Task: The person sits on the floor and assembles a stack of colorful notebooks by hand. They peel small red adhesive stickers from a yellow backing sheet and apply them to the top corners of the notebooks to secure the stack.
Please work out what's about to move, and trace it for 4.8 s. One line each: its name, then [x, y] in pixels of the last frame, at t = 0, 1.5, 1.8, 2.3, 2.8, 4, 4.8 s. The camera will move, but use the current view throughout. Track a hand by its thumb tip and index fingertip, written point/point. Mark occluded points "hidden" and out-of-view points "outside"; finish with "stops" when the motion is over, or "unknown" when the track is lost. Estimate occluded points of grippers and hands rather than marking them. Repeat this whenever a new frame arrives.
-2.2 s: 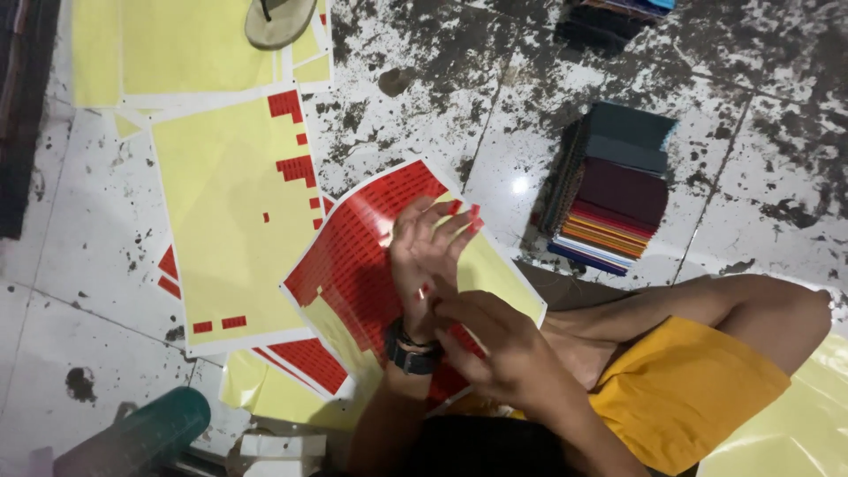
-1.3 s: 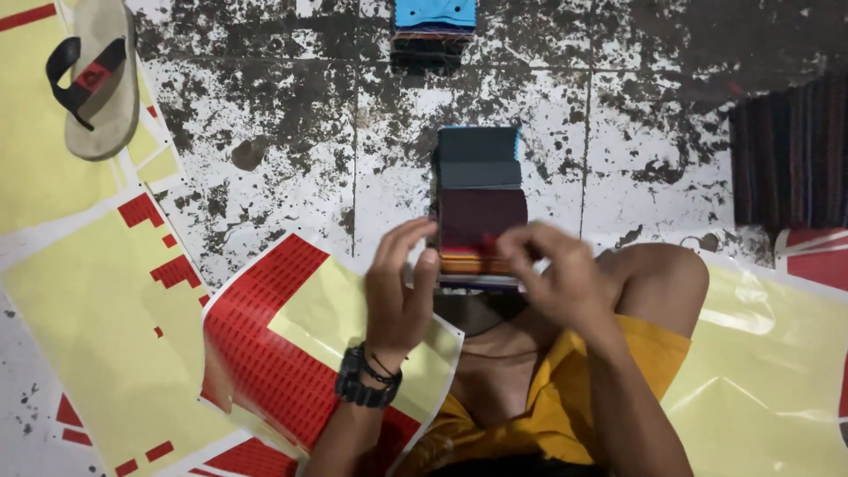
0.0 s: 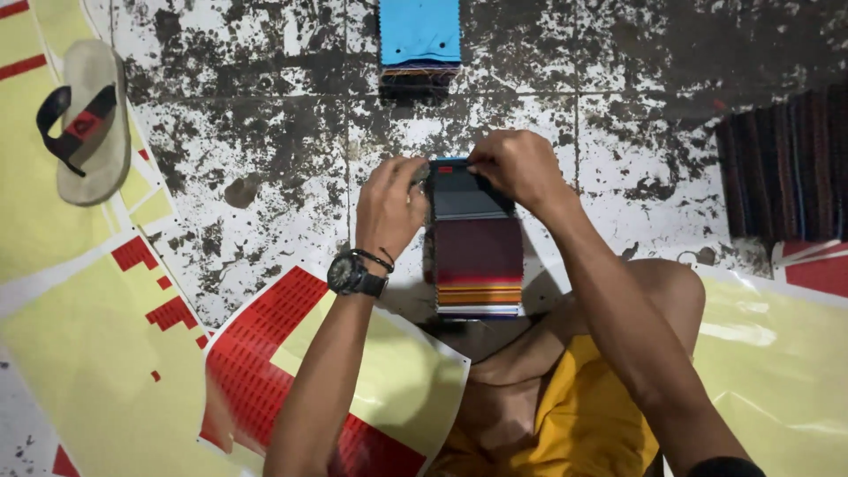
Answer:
right hand: [475, 169]/[474, 165] [452, 174]/[457, 177] [464, 175]/[462, 160] [459, 203]/[453, 192] [452, 185]/[451, 187] [474, 167]/[483, 179] [457, 186]/[452, 186]

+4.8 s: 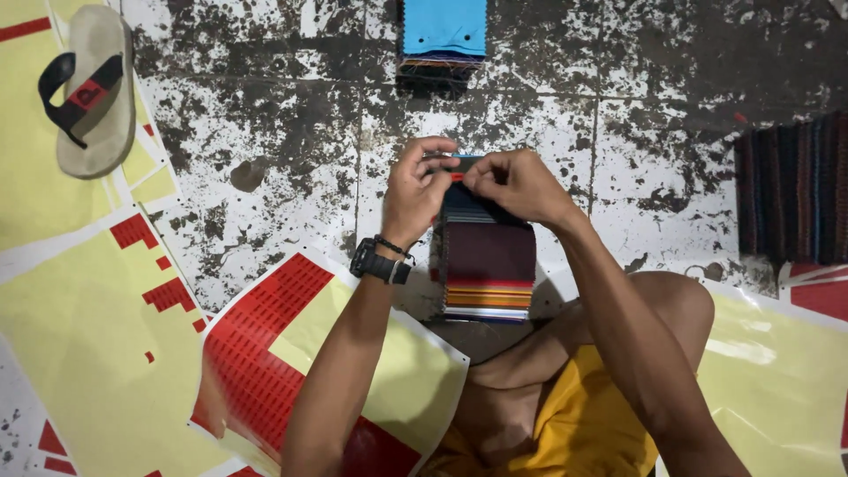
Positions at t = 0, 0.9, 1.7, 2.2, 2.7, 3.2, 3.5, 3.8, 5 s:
small red sticker: hidden hidden [445, 200] [465, 201] [460, 172] [459, 169] [459, 167] hidden hidden
left hand: [442, 176]/[454, 146] [436, 184]/[455, 181] [458, 139]/[476, 131] [488, 136]/[495, 130] [427, 155]/[435, 149] [439, 178]/[452, 177] [439, 182]/[455, 176] [422, 177]/[434, 169] [447, 163]/[447, 166]
right hand: [471, 184]/[466, 184] [477, 181]/[476, 162] [475, 203]/[468, 188] [475, 202]/[470, 199] [472, 176]/[472, 179] [471, 186]/[473, 180] [480, 175]/[479, 159] [483, 185]/[488, 179] [484, 182]/[478, 179]

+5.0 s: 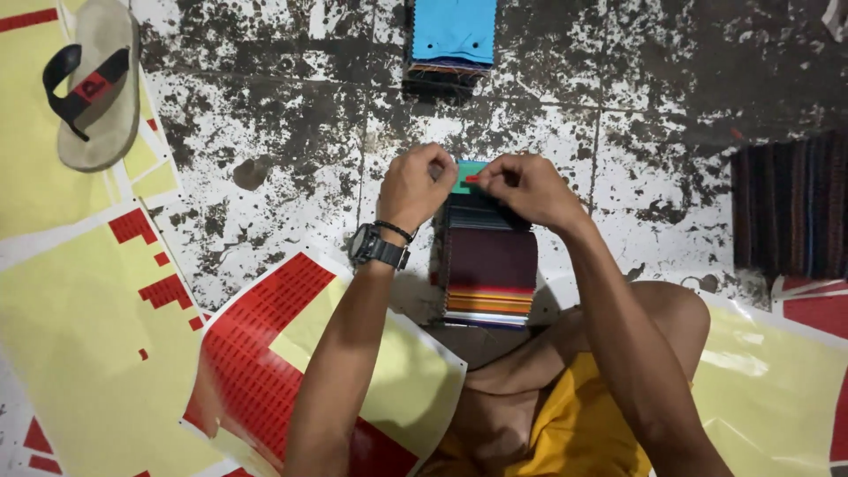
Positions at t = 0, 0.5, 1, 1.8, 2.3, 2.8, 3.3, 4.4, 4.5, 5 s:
multicolor fabric swatch book with blue cover: [490, 245] [491, 245] [492, 245] [491, 247] [492, 244] [492, 260] [491, 287] [495, 240] [483, 233] [500, 241]
left hand: [451, 167]/[450, 170] [443, 177]/[446, 162] [461, 176]/[450, 164] [469, 185]/[473, 156] [459, 207]/[470, 154] [473, 229]/[486, 186] [475, 288]/[492, 250] [466, 160]/[487, 166] [457, 144]/[474, 138] [491, 187]/[476, 140]
right hand: [487, 186]/[480, 183] [472, 179]/[468, 177] [498, 175]/[503, 151] [505, 221]/[482, 184] [511, 171]/[503, 136] [512, 236]/[507, 210] [458, 345]/[460, 328] [510, 256]/[517, 206] [505, 241]/[514, 189] [516, 200]/[577, 139]

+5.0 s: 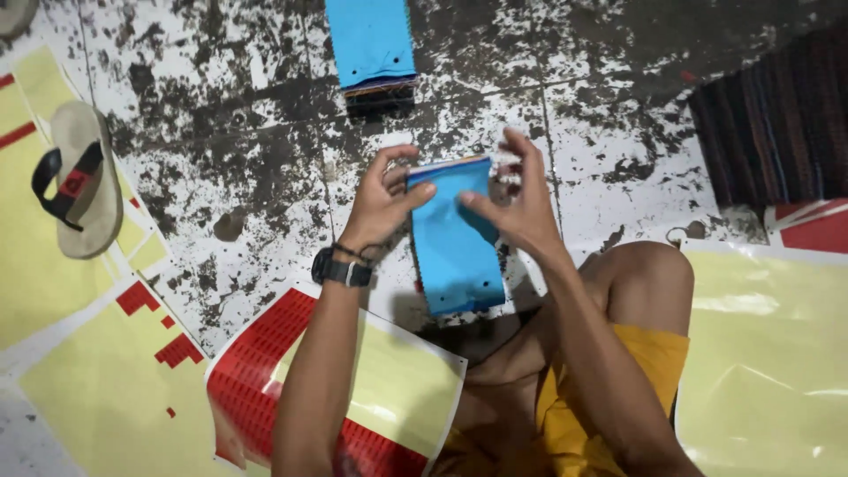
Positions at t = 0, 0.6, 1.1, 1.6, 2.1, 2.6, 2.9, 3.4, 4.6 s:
multicolor fabric swatch book with blue cover: [456, 238] [463, 257] [458, 199] outside outside outside outside [362, 27] [362, 27]
yellow backing sheet with one red sticker strip: [771, 355] [771, 355] [771, 355] [771, 355] [771, 355] [771, 355] [771, 355] [771, 355] [799, 384]
left hand: [434, 190]/[414, 149] [435, 239]/[414, 183] [448, 258]/[416, 208] [362, 48]/[337, 54] [350, 45]/[324, 37] outside outside [256, 105]/[270, 133] [670, 476]/[780, 471]
right hand: [457, 197]/[504, 126] [463, 249]/[456, 207] [467, 134]/[470, 108] outside outside outside outside [531, 69]/[565, 102] outside

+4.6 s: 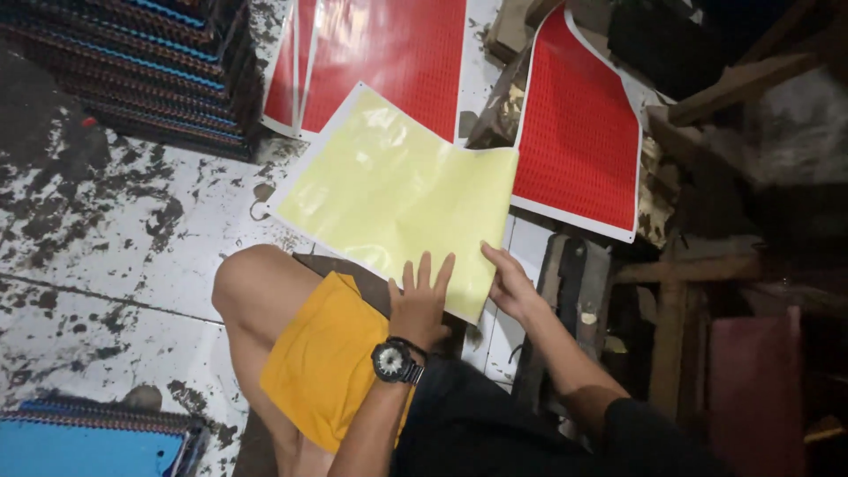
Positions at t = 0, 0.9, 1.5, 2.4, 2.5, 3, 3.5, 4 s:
yellow backing sheet with one red sticker strip: [404, 199] [386, 203] [243, 379] [172, 398] stops
left hand: [440, 326]/[452, 255] [340, 240]/[359, 224] [316, 451]/[317, 416] [330, 317]/[315, 287] [326, 320]/[316, 289] [347, 318]/[335, 298] [354, 305]/[350, 303] [338, 305]/[335, 305]
right hand: [482, 242]/[481, 239] [506, 224]/[494, 216] [305, 252]/[287, 203] [359, 297]/[352, 283] [352, 299]/[345, 286] [350, 309]/[354, 294] [367, 317]/[363, 300] [348, 306]/[352, 298]

